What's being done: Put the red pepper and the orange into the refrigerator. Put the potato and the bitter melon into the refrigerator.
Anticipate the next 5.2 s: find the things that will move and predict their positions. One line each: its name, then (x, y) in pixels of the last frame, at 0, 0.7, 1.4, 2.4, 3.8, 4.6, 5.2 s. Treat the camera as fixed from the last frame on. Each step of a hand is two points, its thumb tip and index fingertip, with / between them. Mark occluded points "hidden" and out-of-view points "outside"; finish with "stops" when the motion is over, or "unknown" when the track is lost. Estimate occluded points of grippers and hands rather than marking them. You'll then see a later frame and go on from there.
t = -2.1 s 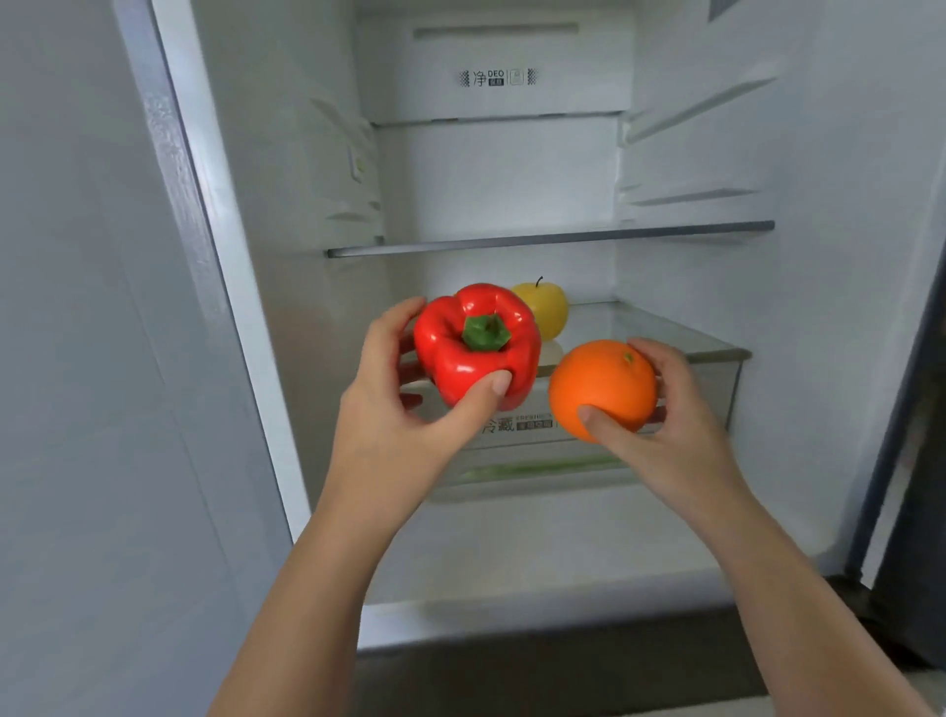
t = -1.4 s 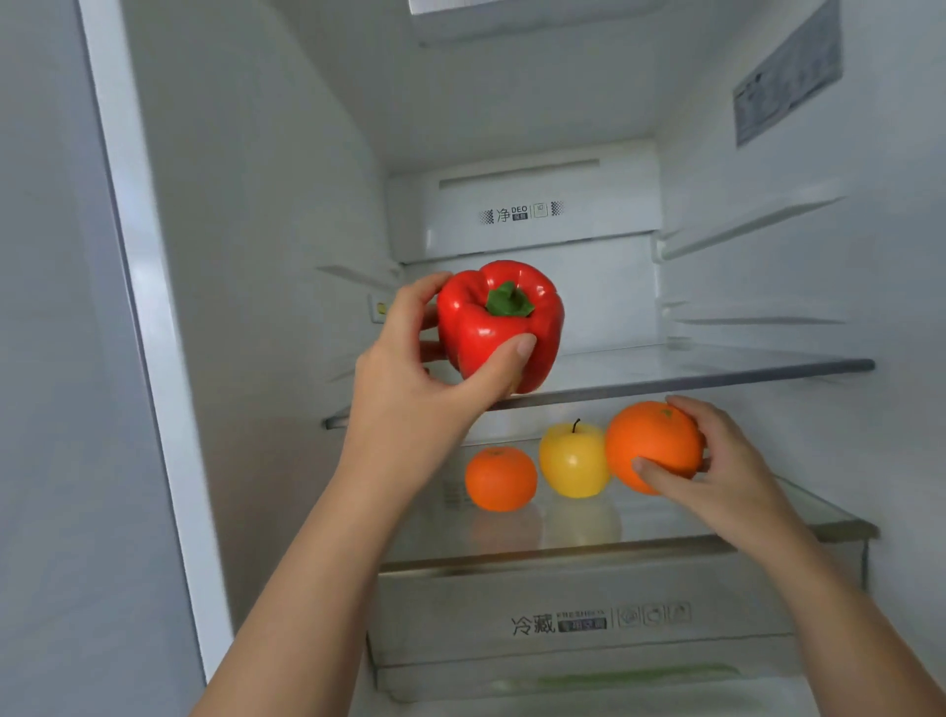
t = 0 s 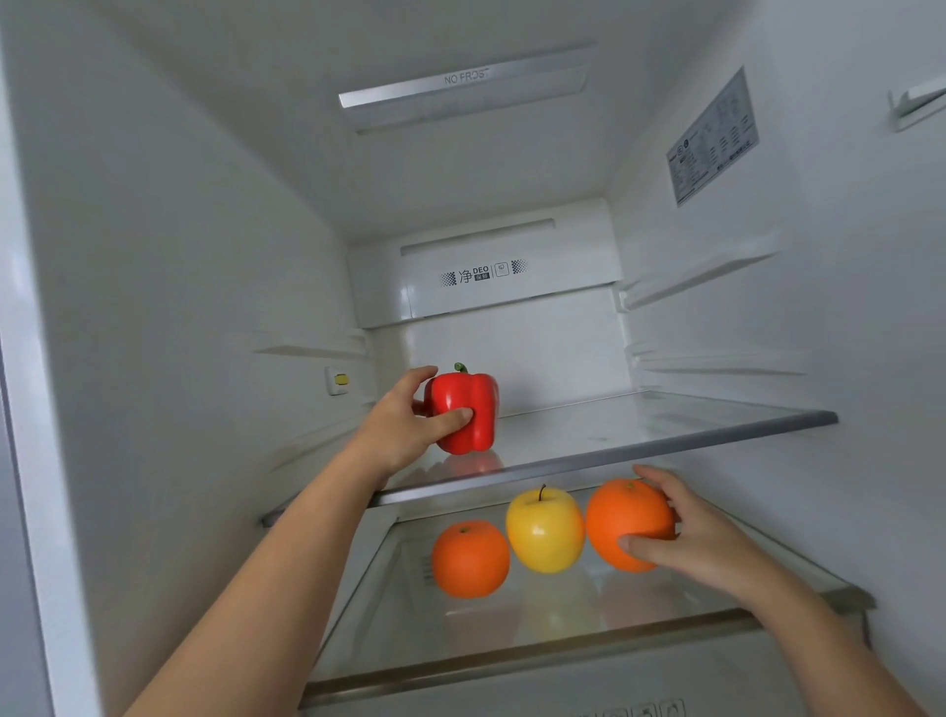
left hand: (469, 408)/(440, 363) (471, 412)/(437, 361) (451, 452)/(418, 393) outside unknown
right hand: (618, 542)/(627, 463) (617, 535)/(632, 455) (600, 549)/(605, 485) outside unknown

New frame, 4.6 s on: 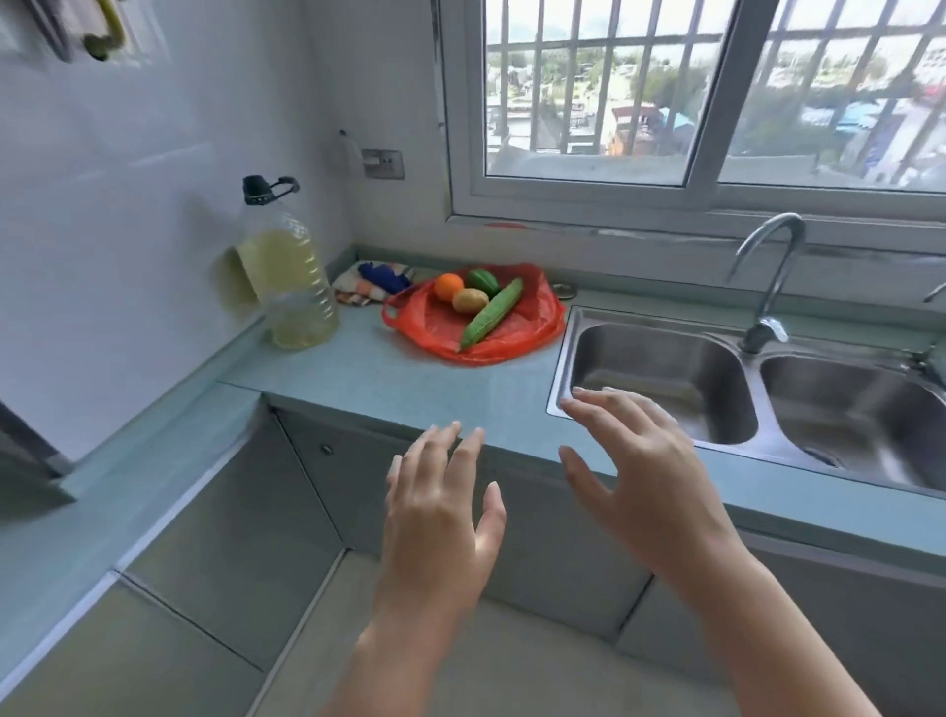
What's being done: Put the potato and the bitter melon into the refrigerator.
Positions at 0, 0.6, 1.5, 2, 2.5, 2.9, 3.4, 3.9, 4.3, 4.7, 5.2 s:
potato: (470, 300) (470, 300) (470, 300) (470, 300) (476, 299) (472, 299) (457, 274) (484, 295) (540, 333) (749, 621) hidden
green bitter melon: (492, 312) (492, 312) (492, 312) (492, 312) (491, 312) (491, 306) (491, 289) (509, 320) (570, 379) outside hidden
left hand: (492, 481)/(480, 430) (437, 302)/(433, 279) (441, 276)/(448, 273) (468, 298)/(474, 288) (473, 308)/(477, 289) (472, 306)/(473, 287) (462, 283)/(461, 260) (484, 307)/(491, 282) (538, 356)/(552, 316) (729, 672)/(792, 595) unknown
right hand: (567, 441)/(566, 401) (482, 293)/(487, 275) (475, 289)/(486, 281) (479, 304)/(504, 294) (479, 314)/(508, 298) (482, 309)/(504, 291) (482, 293)/(502, 270) (503, 323)/(529, 296) (557, 384)/(598, 347) outside unknown

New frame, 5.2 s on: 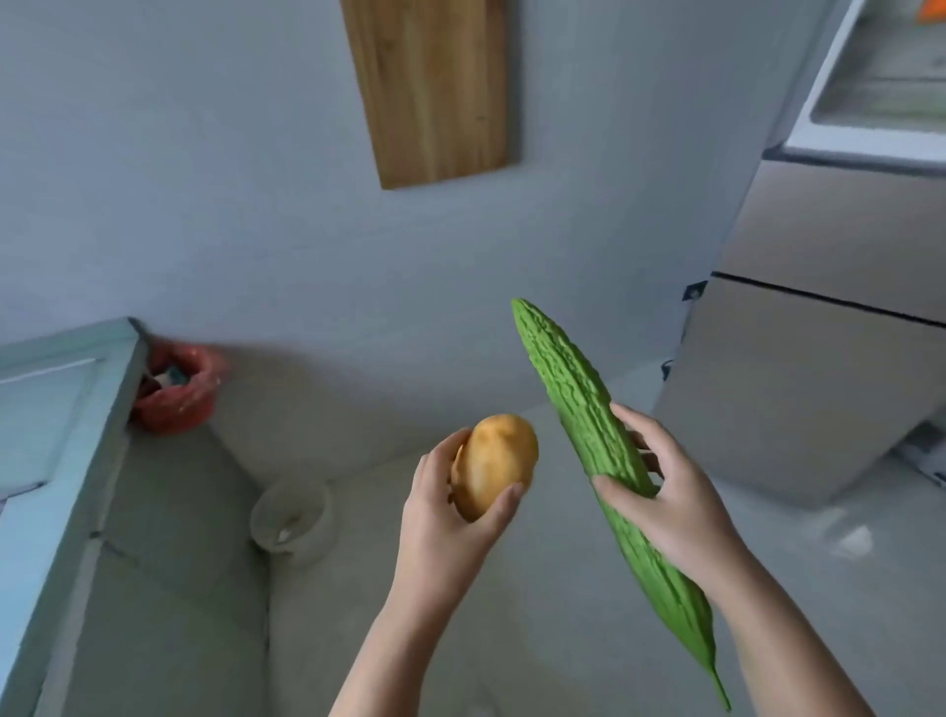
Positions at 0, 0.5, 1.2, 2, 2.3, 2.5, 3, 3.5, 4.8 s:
potato: (494, 464) (597, 318) (835, 213) (929, 47) outside outside outside outside outside
green bitter melon: (618, 476) (702, 326) outside outside outside outside outside outside outside
left hand: (521, 489)/(479, 434) (608, 329)/(586, 293) (850, 219)/(830, 189) (940, 54)/(934, 20) outside outside outside outside outside
right hand: (591, 477)/(602, 401) (687, 328)/(706, 274) (930, 225)/outside outside outside outside outside outside outside

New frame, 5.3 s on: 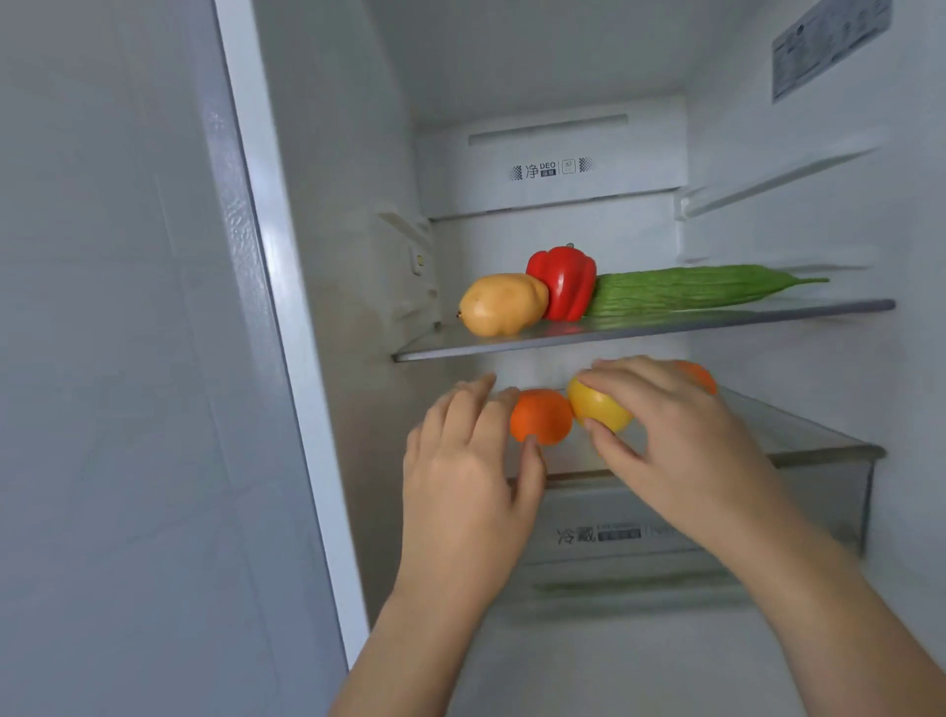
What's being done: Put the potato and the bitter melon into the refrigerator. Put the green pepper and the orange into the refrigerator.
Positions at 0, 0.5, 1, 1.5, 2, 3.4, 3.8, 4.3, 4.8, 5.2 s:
left hand: (527, 438)/(513, 397) outside/(489, 654) outside unknown
right hand: (593, 421)/(583, 381) (562, 705)/(559, 639) outside unknown

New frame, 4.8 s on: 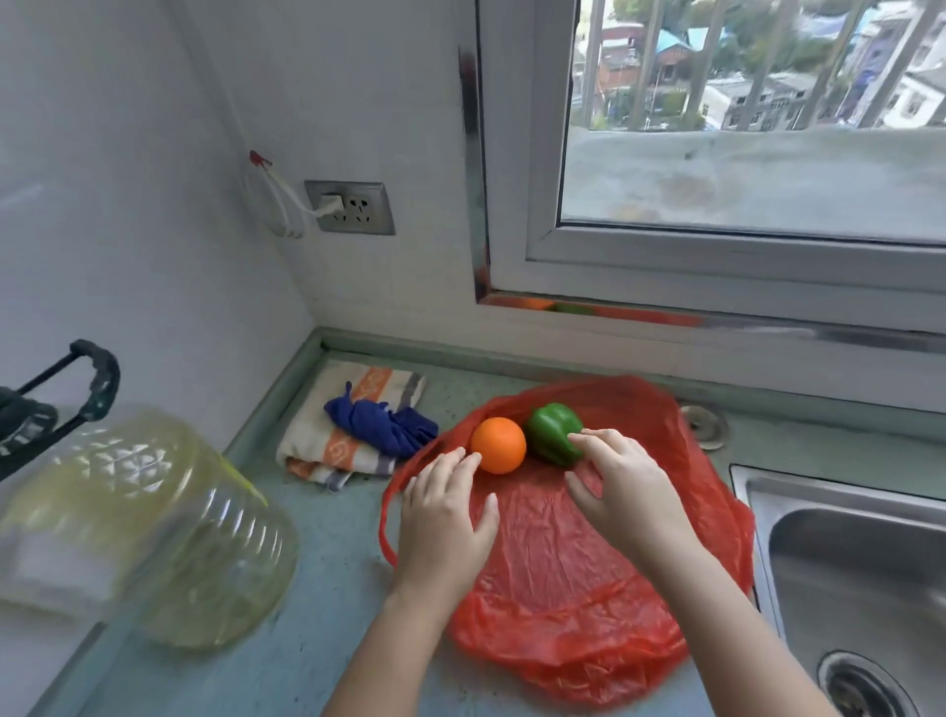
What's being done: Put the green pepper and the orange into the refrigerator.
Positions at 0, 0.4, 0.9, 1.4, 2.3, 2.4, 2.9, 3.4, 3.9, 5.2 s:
green bell pepper: (554, 433) (555, 430) (551, 433) (585, 451) (768, 644) (788, 706) outside hidden hidden hidden
orange: (498, 445) (500, 443) (500, 448) (518, 464) (597, 592) (604, 631) outside hidden hidden hidden
left hand: (493, 491)/(476, 459) (511, 446)/(492, 407) (521, 450)/(494, 406) (542, 474)/(511, 425) (625, 697)/(619, 562) outside/(626, 602) outside unknown
right hand: (570, 485)/(572, 448) (555, 431)/(562, 397) (539, 437)/(556, 393) (574, 456)/(600, 408) (728, 660)/(841, 592) outside/(873, 661) unknown

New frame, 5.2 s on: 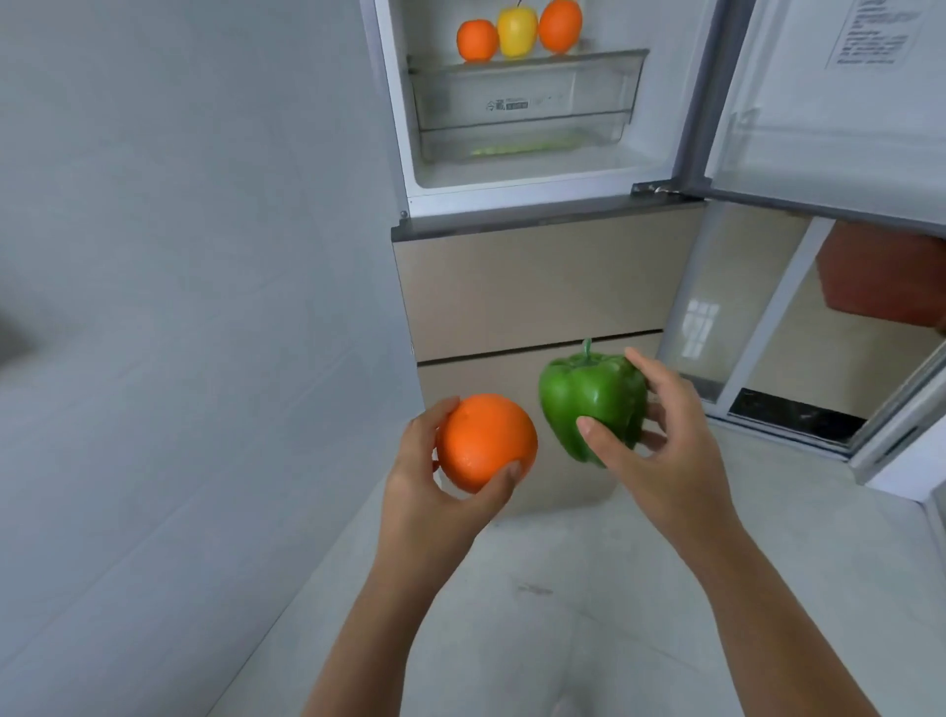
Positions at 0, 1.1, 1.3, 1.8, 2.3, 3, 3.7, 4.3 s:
green bell pepper: (593, 404) (580, 90) (560, 55) outside outside outside stops
orange: (486, 442) (524, 99) (508, 74) (509, 26) (525, 17) (532, 19) stops
left hand: (524, 470)/(464, 397) (538, 114)/(511, 83) (521, 89)/(496, 58) (527, 40)/(500, 4) (541, 23)/(516, 0) (543, 28)/outside (542, 27)/outside (542, 25)/outside
right hand: (576, 427)/(623, 351) (573, 117)/(600, 63) (557, 77)/(582, 33) (559, 19)/outside outside outside outside outside

